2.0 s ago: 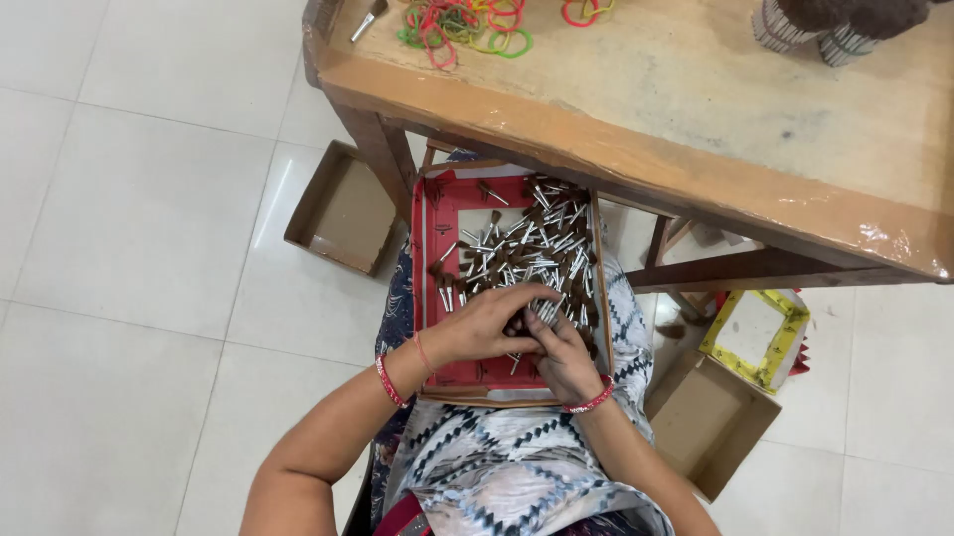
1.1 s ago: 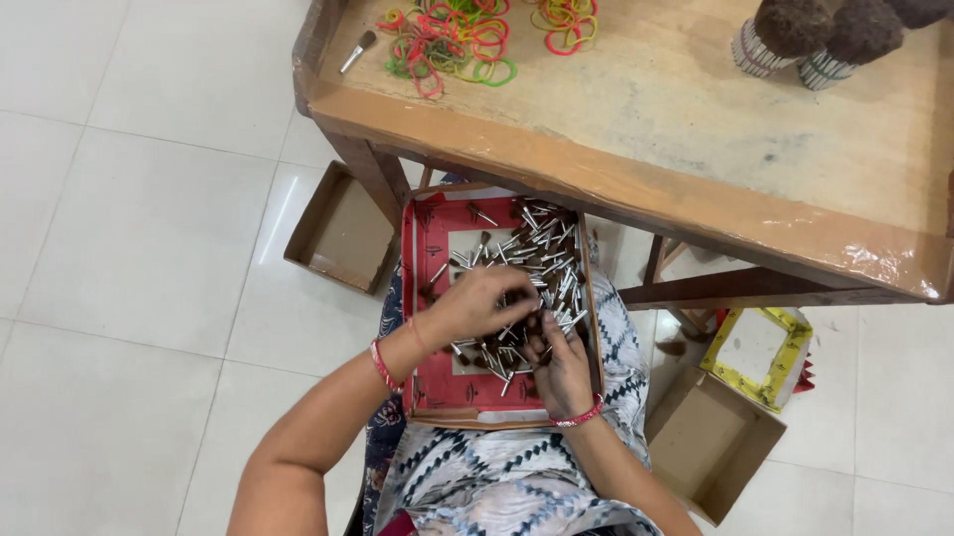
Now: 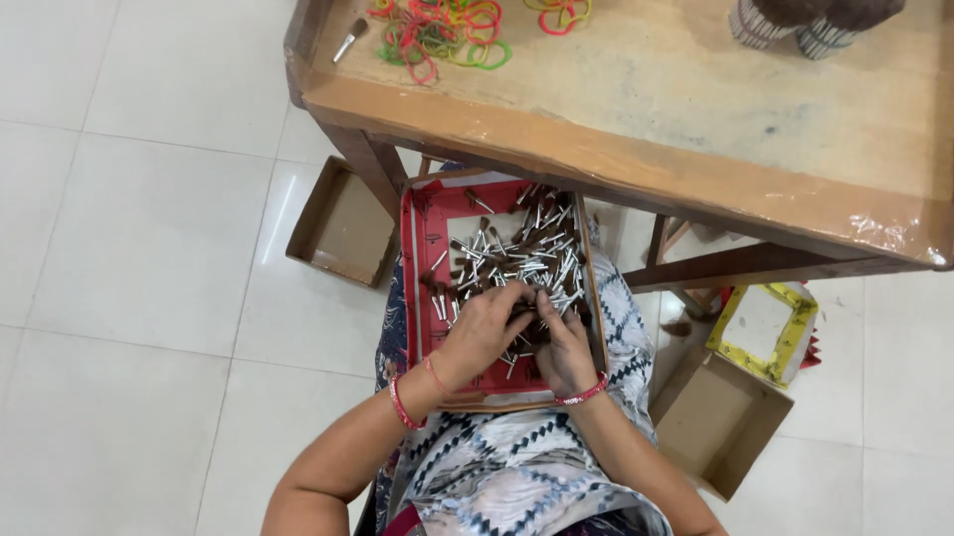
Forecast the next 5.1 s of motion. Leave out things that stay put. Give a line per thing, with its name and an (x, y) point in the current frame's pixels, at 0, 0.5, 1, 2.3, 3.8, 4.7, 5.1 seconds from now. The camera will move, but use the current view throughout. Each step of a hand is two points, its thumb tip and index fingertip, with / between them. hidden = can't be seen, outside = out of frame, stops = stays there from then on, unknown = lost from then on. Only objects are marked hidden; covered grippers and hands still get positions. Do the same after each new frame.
bundle of small brush heads with silver ferrules: (549, 308) (538, 328) (531, 327) (553, 322) (539, 329) (547, 314) (548, 320)
left hand: (530, 315)/(528, 293) (495, 327)/(507, 316) (517, 316)/(542, 279) (493, 307)/(499, 301) (507, 327)/(511, 313) (521, 329)/(516, 315) (491, 308)/(493, 297)
right hand: (546, 298)/(532, 291) (544, 310)/(529, 307) (524, 328)/(512, 319) (542, 311)/(533, 311) (526, 326)/(514, 324) (538, 311)/(530, 298) (539, 311)/(532, 301)

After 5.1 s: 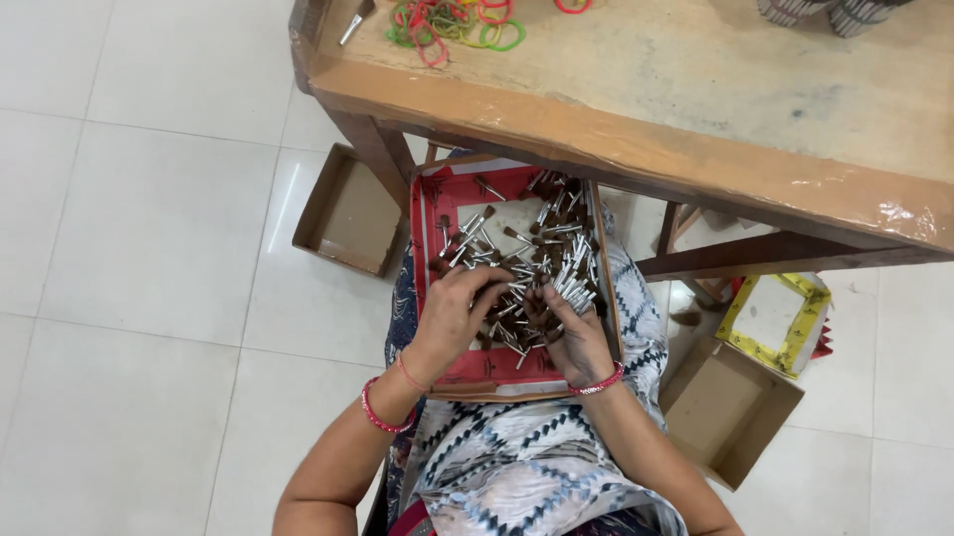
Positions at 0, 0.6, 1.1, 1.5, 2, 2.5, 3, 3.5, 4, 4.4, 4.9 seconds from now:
bundle of small brush heads with silver ferrules: (560, 301) (549, 309) (549, 308) (540, 331) (560, 302) (561, 290) (554, 303) (564, 297) (549, 304) (558, 304) (564, 299)
left hand: (503, 289)/(505, 278) (516, 287)/(515, 270) (531, 337)/(541, 317) (542, 356)/(568, 308) (545, 194)/(545, 155) (541, 293)/(527, 280) (554, 211)/(551, 187) (541, 298)/(544, 267) (524, 301)/(531, 288) (514, 301)/(509, 290) (524, 323)/(519, 308)
right hand: (552, 292)/(544, 282) (532, 309)/(525, 297) (543, 310)/(531, 301) (530, 318)/(519, 306) (554, 293)/(543, 295) (555, 287)/(547, 276) (543, 301)/(532, 296) (556, 286)/(547, 275) (547, 300)/(529, 297) (547, 297)/(539, 286) (553, 293)/(542, 287)

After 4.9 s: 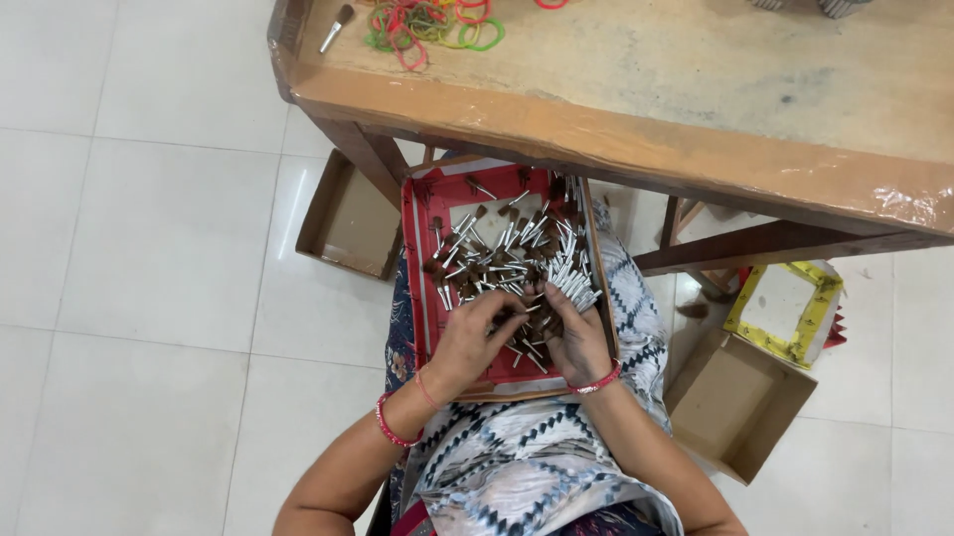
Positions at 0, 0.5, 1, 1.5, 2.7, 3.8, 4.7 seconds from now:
bundle of small brush heads with silver ferrules: (565, 295) (557, 294) (558, 294) (564, 292) (563, 294) (546, 312) (558, 304)
left hand: (523, 320)/(517, 306) (563, 192)/(549, 180) (594, 207)/(552, 159) (578, 189)/(545, 147) (523, 289)/(522, 276) (528, 226)/(520, 202) (501, 295)/(497, 280)
right hand: (554, 289)/(542, 284) (545, 299)/(536, 294) (545, 297)/(538, 293) (551, 295)/(542, 290) (551, 290)/(547, 276) (537, 306)/(529, 311) (544, 302)/(538, 290)

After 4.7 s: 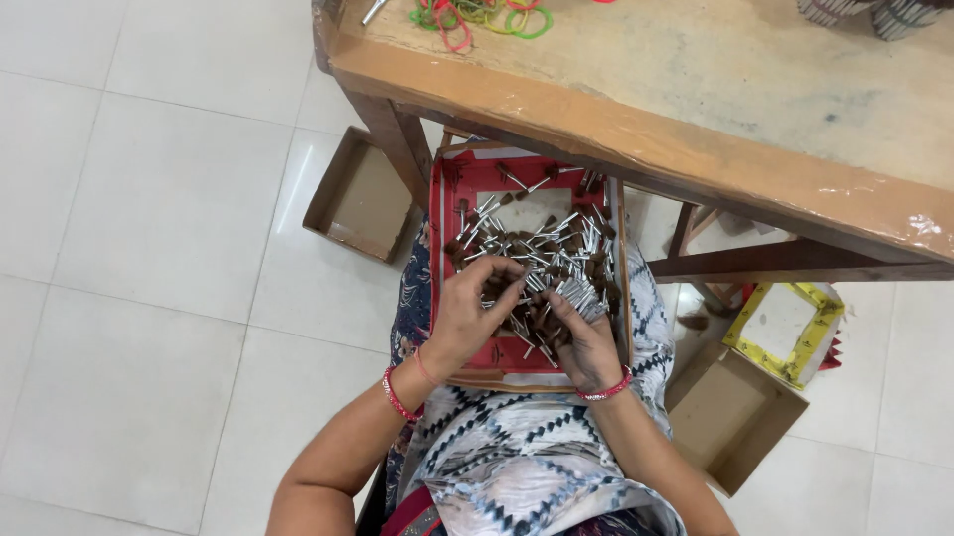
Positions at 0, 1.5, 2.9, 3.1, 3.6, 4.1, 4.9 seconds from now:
bundle of small brush heads with silver ferrules: (571, 304) (562, 308) (572, 307) (570, 311) (560, 313) (573, 305) (551, 320)
left hand: (518, 289)/(516, 274) (481, 275)/(486, 261) (496, 306)/(518, 282) (502, 300)/(513, 277) (536, 335)/(531, 266) (545, 343)/(542, 321) (563, 311)/(570, 284)
right hand: (557, 300)/(551, 288) (550, 306)/(544, 299) (564, 303)/(556, 303) (560, 307)/(555, 300) (544, 316)/(541, 301) (558, 302)/(550, 295) (531, 330)/(527, 317)

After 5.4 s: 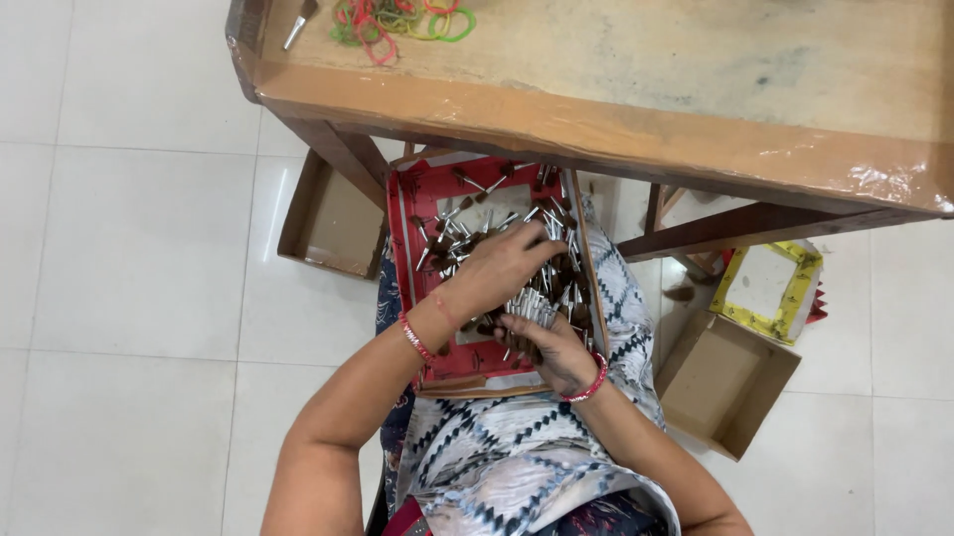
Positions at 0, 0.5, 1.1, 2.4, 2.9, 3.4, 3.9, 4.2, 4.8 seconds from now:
bundle of small brush heads with silver ferrules: (529, 314) (557, 300) (538, 315) (549, 305) (544, 303) (536, 306) (529, 331) (549, 306) (554, 289)
left hand: (533, 264)/(558, 248) (531, 291)/(543, 278) (562, 274)/(586, 256) (522, 301)/(536, 281) (514, 312)/(541, 265) (536, 360)/(536, 277) (534, 357)/(554, 305) (532, 194)/(508, 193) (531, 324)/(540, 312)
right hand: (515, 321)/(508, 312) (564, 287)/(536, 282) (525, 327)/(520, 318) (529, 314)/(529, 294) (520, 323)/(524, 292) (528, 311)/(523, 289) (523, 336)/(525, 305) (533, 306)/(528, 297) (553, 287)/(539, 285)

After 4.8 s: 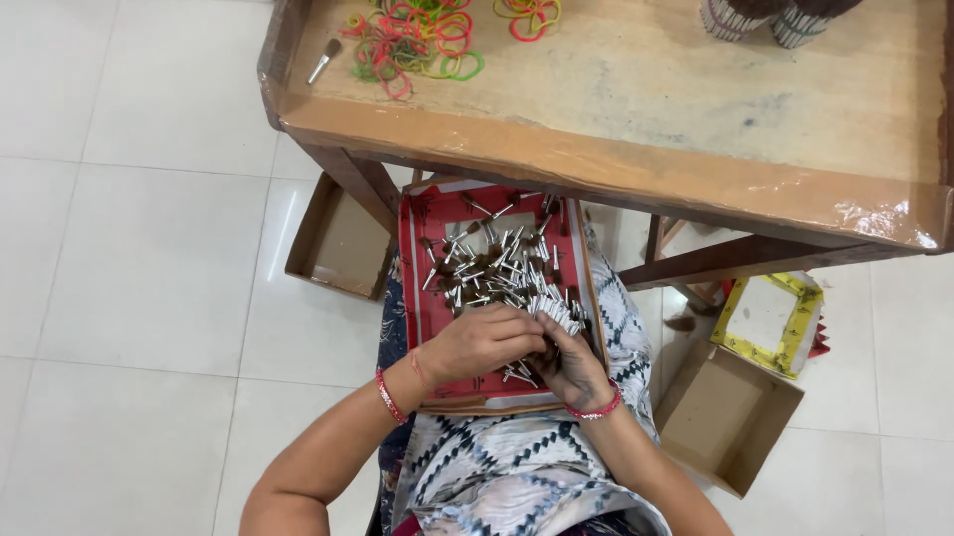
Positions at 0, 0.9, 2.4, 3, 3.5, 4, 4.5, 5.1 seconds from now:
bundle of small brush heads with silver ferrules: (552, 322) (569, 324) (532, 344) (530, 357) (563, 332) (546, 342) (514, 391) (665, 321)
left hand: (529, 354)/(538, 343) (541, 295)/(536, 283) (526, 393)/(535, 311) (514, 323)/(522, 292) (499, 287)/(509, 273) (522, 387)/(529, 318) (518, 428)/(542, 364) (569, 352)/(578, 345)
right hand: (550, 319)/(537, 317) (558, 315)/(549, 303) (525, 350)/(523, 317) (520, 369)/(514, 354) (558, 323)/(546, 317) (539, 340)/(535, 318) (502, 399)/(491, 377) (644, 330)/(640, 317)

